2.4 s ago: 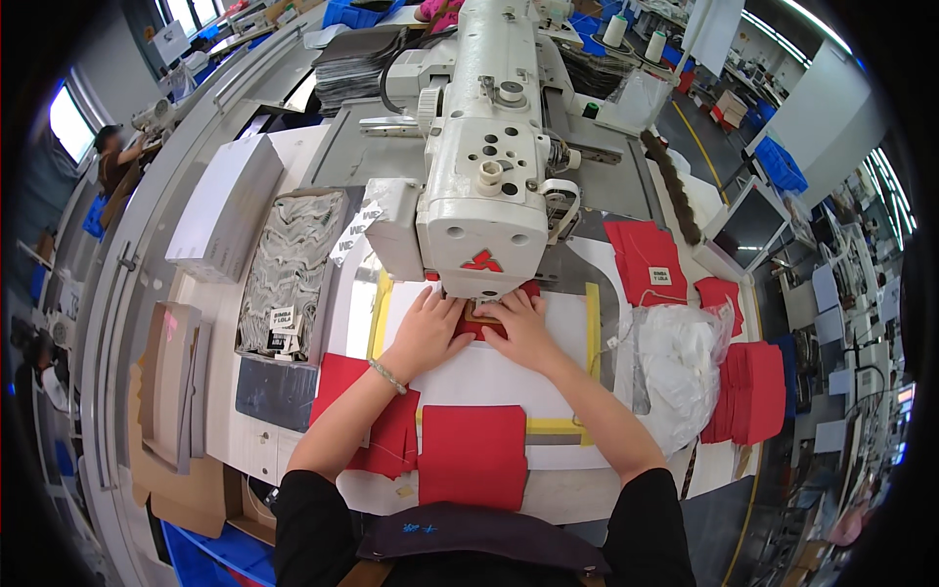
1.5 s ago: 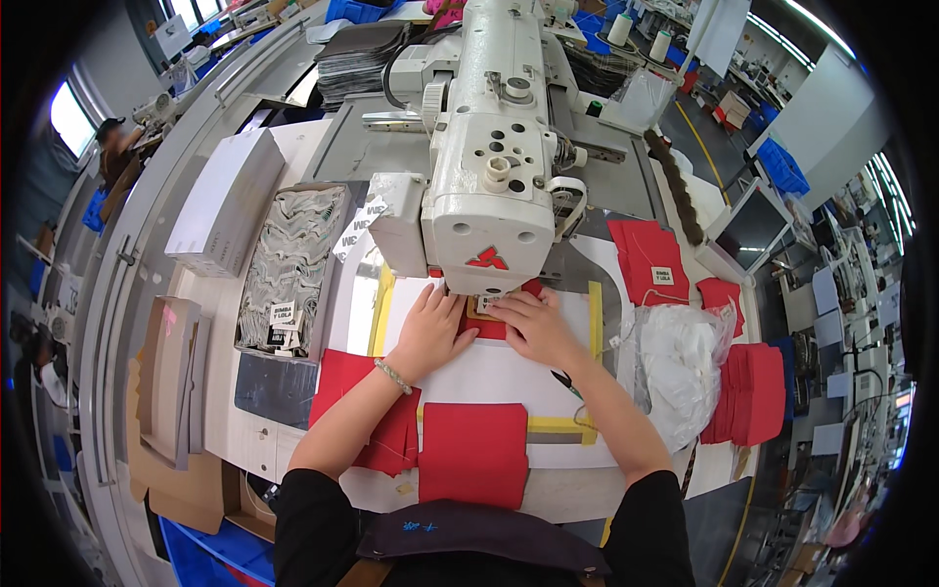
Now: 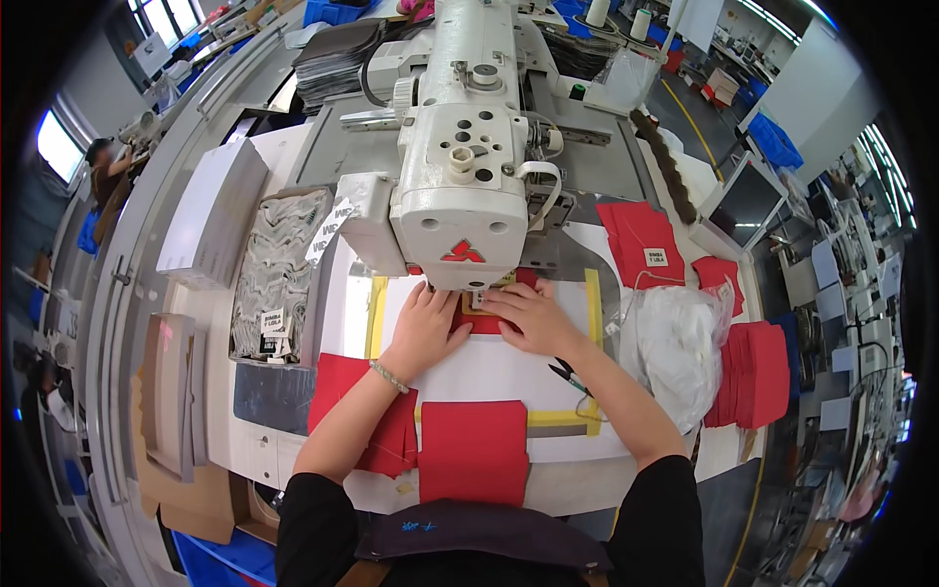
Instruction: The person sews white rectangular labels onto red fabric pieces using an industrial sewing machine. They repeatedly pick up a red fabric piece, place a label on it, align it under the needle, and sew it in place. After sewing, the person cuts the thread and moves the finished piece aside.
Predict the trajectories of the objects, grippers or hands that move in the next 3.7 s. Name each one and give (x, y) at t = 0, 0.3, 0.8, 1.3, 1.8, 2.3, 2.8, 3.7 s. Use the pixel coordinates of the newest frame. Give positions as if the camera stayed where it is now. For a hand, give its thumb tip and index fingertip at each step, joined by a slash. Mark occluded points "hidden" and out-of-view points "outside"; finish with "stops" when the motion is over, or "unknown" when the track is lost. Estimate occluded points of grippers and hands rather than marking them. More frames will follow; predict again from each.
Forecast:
red fabric piece with white label: (481, 308) (473, 304) (474, 299) (477, 296) (458, 303) (462, 306) stops
left hand: (466, 327)/(454, 290) (462, 321)/(453, 285) (460, 309)/(452, 281) (460, 309)/(451, 283) (431, 316)/(424, 281) (442, 319)/(453, 305) stops

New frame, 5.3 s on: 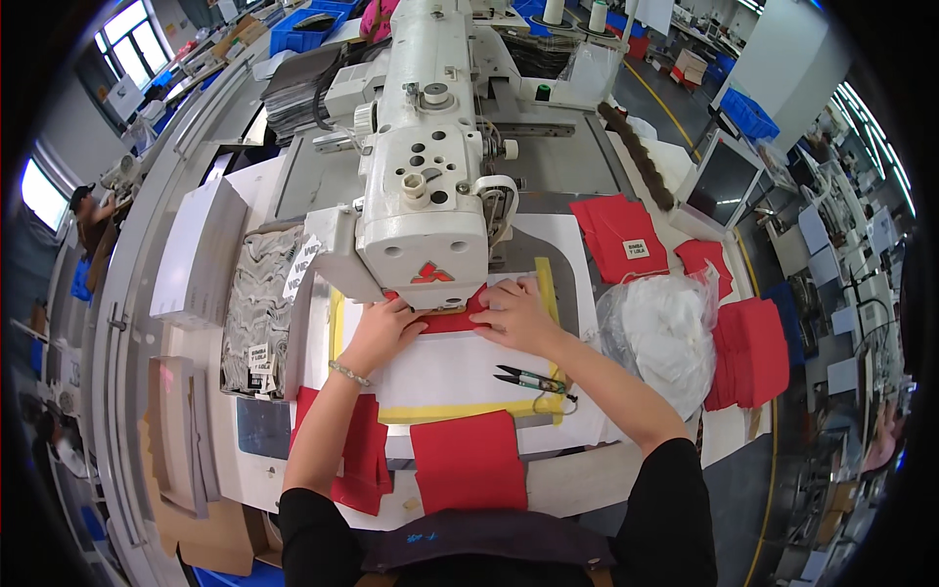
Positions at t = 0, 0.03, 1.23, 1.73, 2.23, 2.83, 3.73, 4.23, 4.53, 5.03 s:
red fabric piece with white label: (443, 313) (443, 313) (461, 318) (460, 315) (454, 347) (453, 348) (375, 387) (375, 400) (364, 402) (344, 462)
green and black thread snips: (534, 382) (534, 382) (534, 382) (534, 382) (538, 383) (541, 385) (437, 358) (451, 352) (507, 357) (540, 367)
left hand: (422, 328)/(425, 314) (420, 330)/(422, 315) (434, 341)/(433, 332) (440, 342)/(436, 336) (427, 398)/(434, 387) (428, 396)/(439, 378) (379, 453)/(385, 439) (371, 457)/(380, 442) (372, 442)/(381, 426) (342, 496)/(339, 462)
right hand: (482, 333)/(480, 323) (484, 335)/(482, 324) (517, 327)/(516, 323) (514, 326)/(513, 323) (520, 378)/(517, 373) (561, 394)/(564, 380) (465, 359)/(451, 341) (473, 354)/(469, 333) (521, 353)/(522, 331) (549, 367)/(554, 345)

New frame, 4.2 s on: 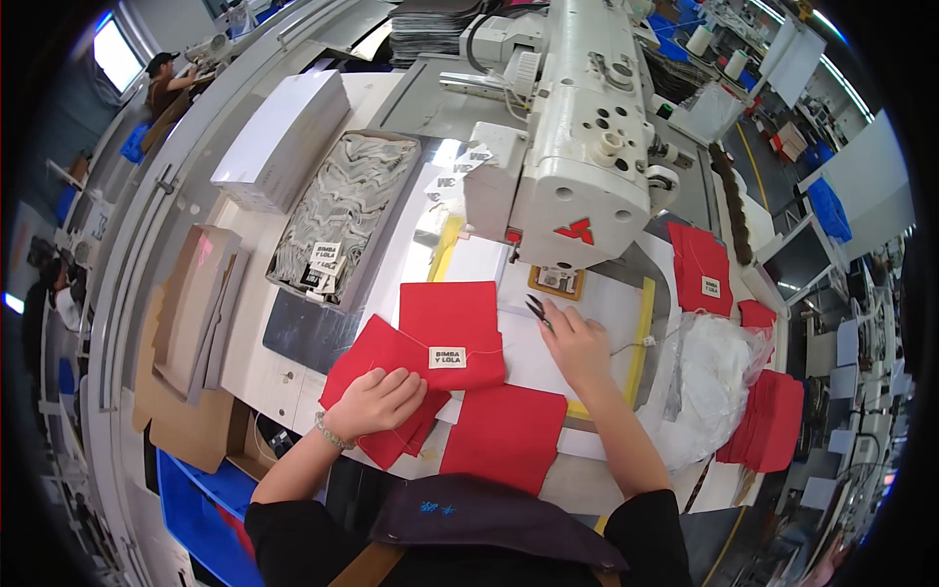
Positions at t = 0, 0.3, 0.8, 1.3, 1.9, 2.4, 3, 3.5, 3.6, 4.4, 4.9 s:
red fabric piece with white label: (450, 336) (450, 334) (396, 390) (398, 394) (394, 353) (404, 346) stops
green and black thread snips: (541, 314) (591, 338) (609, 359) (620, 365) (610, 362) (599, 368) stops
stack of labeled red fabric pieces: (381, 392) (381, 392) (381, 392) (388, 406) (385, 363) (389, 354) stops
left hand: (405, 394)/(423, 381) (417, 379)/(433, 365) (363, 426)/(374, 389) (389, 368)/(393, 352) (384, 319)/(388, 304) (391, 318)/(409, 282) (282, 241)/(281, 248) (269, 236)/(286, 252) (278, 242)/(299, 254) (392, 287)/(404, 275) (441, 372)/(438, 317)
right hand: (542, 326)/(548, 304) (585, 341)/(596, 321) (603, 364)/(616, 345) (613, 368)/(625, 349) (603, 368)/(617, 348) (592, 383)/(608, 361) (436, 400)/(418, 372) (352, 284)/(348, 284) (364, 267)/(364, 265) (446, 231)/(447, 223) (574, 406)/(566, 385)

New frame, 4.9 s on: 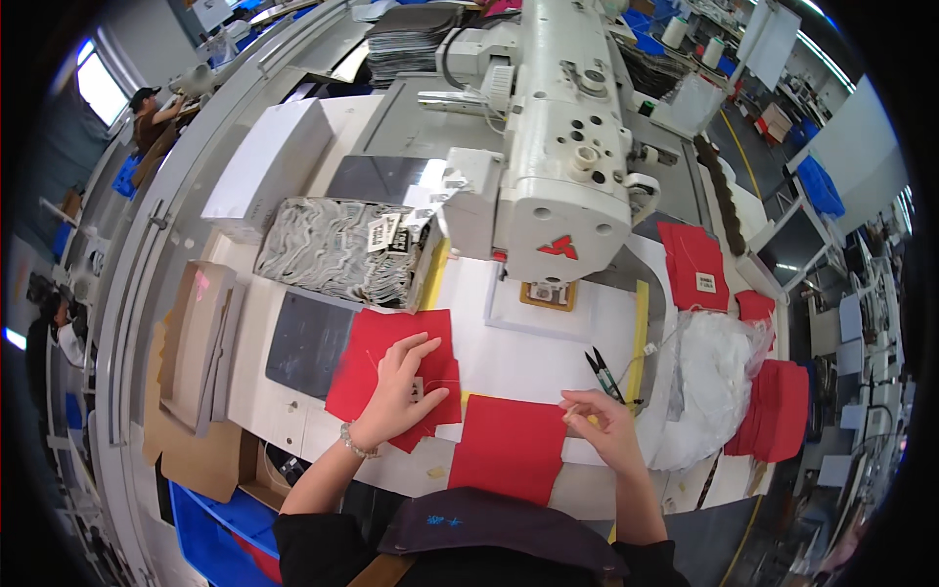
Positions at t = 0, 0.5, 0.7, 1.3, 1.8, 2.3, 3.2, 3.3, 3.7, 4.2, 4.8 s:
small white backing sheet: hidden (644, 431) (642, 429) (566, 347) (556, 343) (544, 323) (534, 329) stops
clear plastic bag of white sheets: (707, 382) (707, 382) (707, 382) (707, 382) (707, 382) (707, 382) (696, 382) (695, 382) (696, 378) (694, 372) (703, 357)
left hand: (441, 393)/(433, 339) (484, 393)/(499, 357) (506, 396)/(524, 361) (550, 363)/(552, 337) (546, 328)/(540, 329) (522, 331)/(527, 325) (503, 345)/(515, 340) (498, 344)/(513, 340) (564, 424)/(584, 397) (640, 460)/(684, 422) (671, 420)/(698, 411)
right hand: (574, 416)/(565, 395) (647, 435)/(656, 419) (642, 428)/(652, 414) (565, 365)/(575, 338) (557, 349)/(560, 333) (651, 365)/(668, 332) (640, 467)/(638, 449) (645, 466)/(642, 450) (660, 459)/(667, 447) (681, 448)/(690, 448) (689, 434)/(697, 434)

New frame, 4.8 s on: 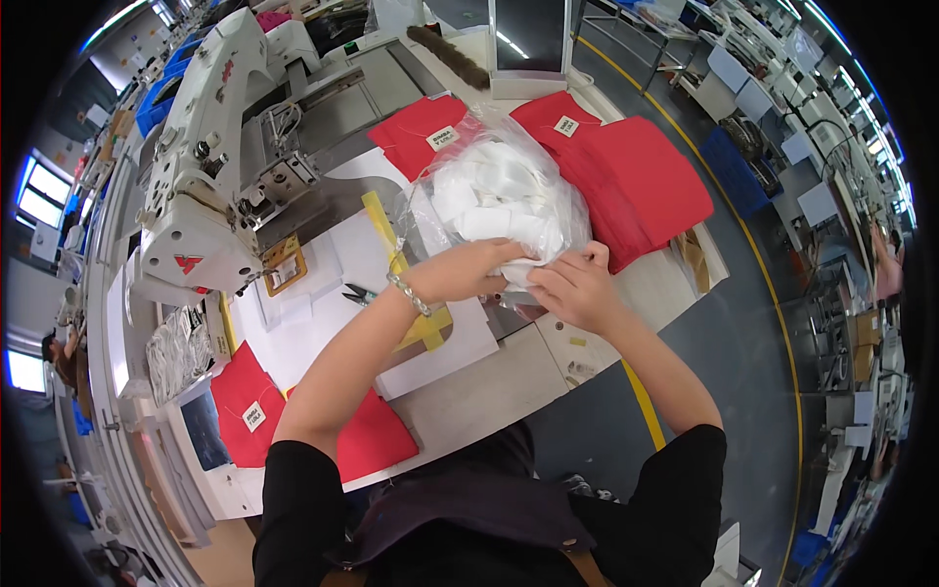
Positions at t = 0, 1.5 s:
left hand: (499, 288)/(530, 256) (483, 271)/(528, 272)
right hand: (534, 287)/(538, 281) (501, 327)/(505, 326)

